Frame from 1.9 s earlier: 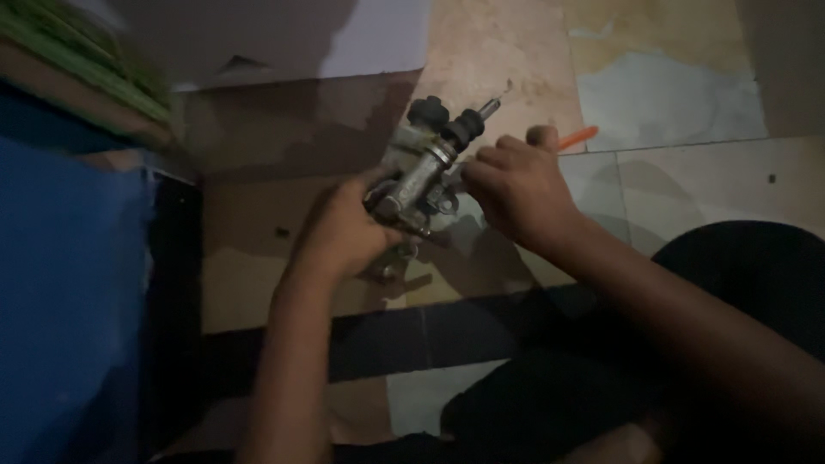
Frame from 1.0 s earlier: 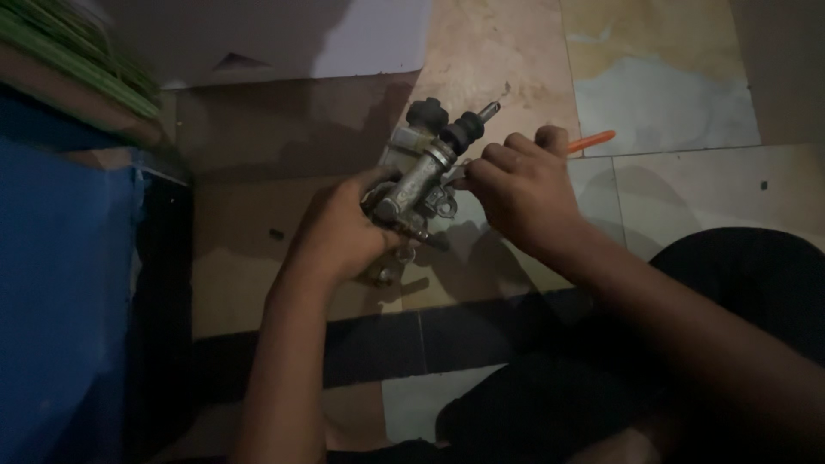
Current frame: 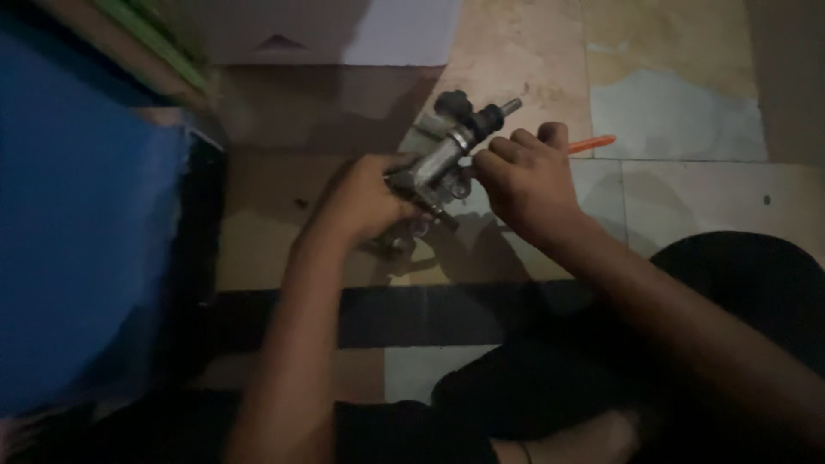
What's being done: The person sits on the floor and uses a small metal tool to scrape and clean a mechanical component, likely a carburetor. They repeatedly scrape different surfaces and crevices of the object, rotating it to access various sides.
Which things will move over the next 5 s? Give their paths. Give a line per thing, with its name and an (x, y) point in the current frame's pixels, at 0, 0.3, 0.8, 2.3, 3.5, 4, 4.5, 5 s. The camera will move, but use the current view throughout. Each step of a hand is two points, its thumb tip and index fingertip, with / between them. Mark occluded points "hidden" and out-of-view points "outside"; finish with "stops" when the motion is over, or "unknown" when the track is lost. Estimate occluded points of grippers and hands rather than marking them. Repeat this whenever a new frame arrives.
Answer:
metal cylinder assembly with black rubber boot: (436, 164) (439, 165) (445, 162) (498, 138) (516, 158) (502, 163) stops
orange-handled scraping tool: (583, 146) (581, 156) (597, 173) (628, 208) (669, 219) (668, 240) (677, 248) (670, 255)
left hand: (422, 218)/(422, 171) (423, 217)/(421, 173) (413, 217)/(403, 174) (461, 176)/(475, 136) (464, 169)/(471, 143) (460, 183)/(437, 144) (458, 192)/(432, 159) (457, 189)/(471, 136)
right hand: (476, 169)/(489, 175) (477, 177)/(487, 177) (490, 183)/(493, 175) (531, 170)/(528, 153) (568, 195)/(558, 177) (562, 198)/(561, 193) (566, 209)/(556, 194) (568, 219)/(553, 198)

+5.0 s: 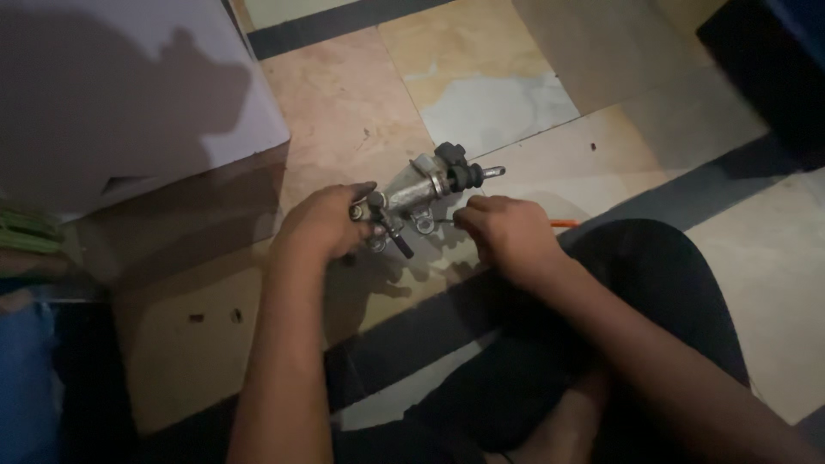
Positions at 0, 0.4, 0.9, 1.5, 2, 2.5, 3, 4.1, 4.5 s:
metal cylinder assembly with black rubber boot: (409, 197) (407, 199) (412, 201) (411, 201) (409, 199) (411, 198) (410, 196) (401, 178) (413, 181)
orange-handled scraping tool: (561, 223) (571, 234) (546, 227) (550, 201) (538, 199) (544, 200) (541, 202) (641, 182) (609, 207)
left hand: (376, 236)/(370, 186) (374, 235)/(378, 211) (370, 232)/(383, 215) (374, 228)/(386, 206) (375, 232)/(383, 213) (375, 232)/(384, 214) (373, 229)/(383, 213) (376, 214)/(347, 222) (374, 221)/(346, 199)
right hand: (476, 224)/(457, 213) (481, 216)/(467, 203) (458, 227)/(442, 220) (466, 224)/(452, 219) (439, 220)/(449, 218) (437, 223)/(453, 224) (437, 225)/(449, 223) (502, 155)/(516, 162) (511, 185)/(505, 164)

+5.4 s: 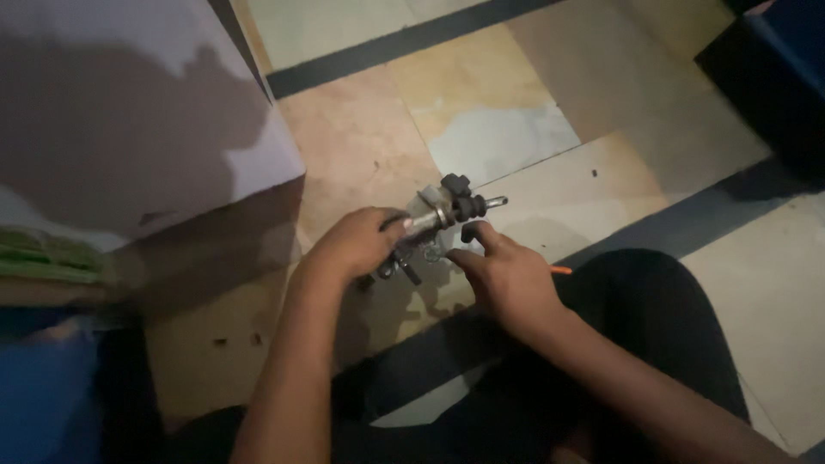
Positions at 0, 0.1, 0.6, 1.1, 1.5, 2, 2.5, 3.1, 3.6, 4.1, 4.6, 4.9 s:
metal cylinder assembly with black rubber boot: (421, 224) (423, 218) (421, 228) (419, 227) (414, 232) (414, 232) (414, 232) (414, 232) (424, 217) (407, 209) stops
orange-handled scraping tool: (558, 271) (553, 265) (543, 266) (543, 264) (538, 261) (527, 254) (524, 253) (531, 257) (537, 254) (530, 236) (522, 257) (516, 263)
left hand: (404, 223)/(401, 210) (412, 221)/(413, 213) (409, 217)/(404, 211) (387, 221)/(390, 203) (248, 322)/(201, 260) (376, 393)/(341, 343) (376, 393)/(349, 337) (350, 356)/(315, 328) (404, 197)/(372, 190) (368, 199)/(363, 227) stops
right hand: (472, 269)/(451, 253) (469, 269)/(447, 251) (457, 269)/(445, 255) (457, 266)/(442, 252) (460, 259)/(450, 253) (447, 255)/(442, 250) (444, 250)/(438, 239) (450, 252)/(439, 242) (456, 248)/(448, 235) (436, 238)/(437, 233) (428, 245)/(428, 238) (423, 248)/(426, 241)

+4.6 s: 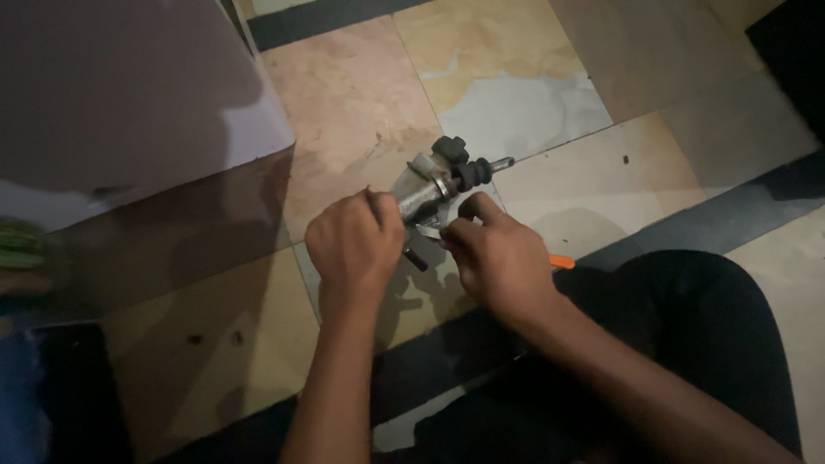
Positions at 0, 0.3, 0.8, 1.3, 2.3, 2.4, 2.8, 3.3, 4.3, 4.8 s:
orange-handled scraping tool: (559, 260) (553, 268) (551, 270) (569, 262) (563, 262) (563, 257) (563, 235) (558, 206) (560, 213) (559, 217)

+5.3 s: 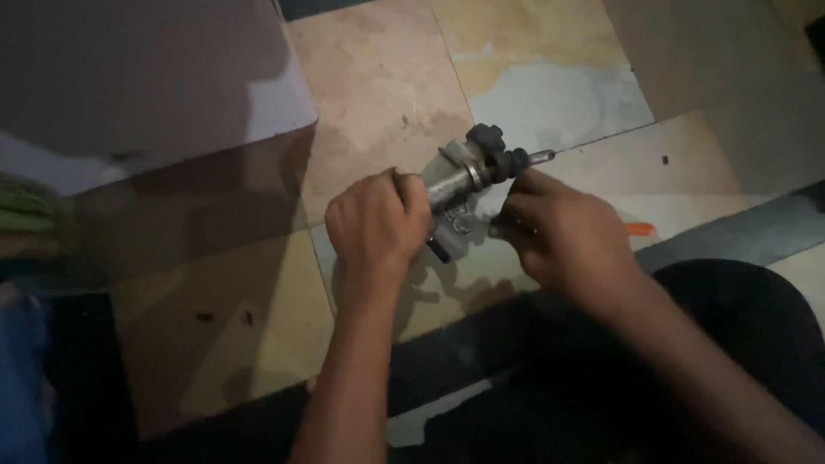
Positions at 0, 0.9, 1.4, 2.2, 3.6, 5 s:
orange-handled scraping tool: (637, 229) (621, 243) (623, 233) (614, 236) (619, 206) (647, 217)
left hand: (402, 170)/(396, 193) (409, 176)/(402, 195) (426, 185)/(407, 200) (421, 187)/(406, 205) (422, 184)/(410, 205) (427, 184)/(410, 202)
right hand: (506, 235)/(513, 226) (480, 237)/(498, 239) (486, 226)/(498, 223) (480, 234)/(490, 229) (491, 236)/(502, 229) (503, 227)/(528, 229)

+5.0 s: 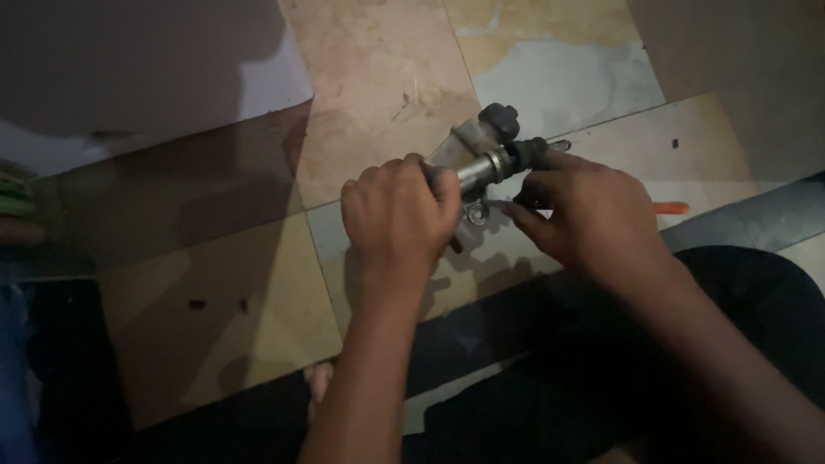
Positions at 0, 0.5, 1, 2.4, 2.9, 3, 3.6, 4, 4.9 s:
orange-handled scraping tool: (666, 208) (661, 201) (656, 206) (668, 205) (682, 199) (682, 199) (680, 210) (673, 238) (663, 251)
left hand: (437, 169)/(417, 187) (452, 183)/(430, 194) (453, 180)/(430, 191) (427, 155)/(417, 179) stops
right hand: (514, 215)/(539, 217) (513, 224)/(526, 207) (506, 220)/(523, 214) (526, 207)/(535, 204) (524, 212)/(542, 204) (525, 211)/(546, 207) (521, 222)/(544, 220) (516, 228)/(536, 221) (513, 227)/(530, 217)

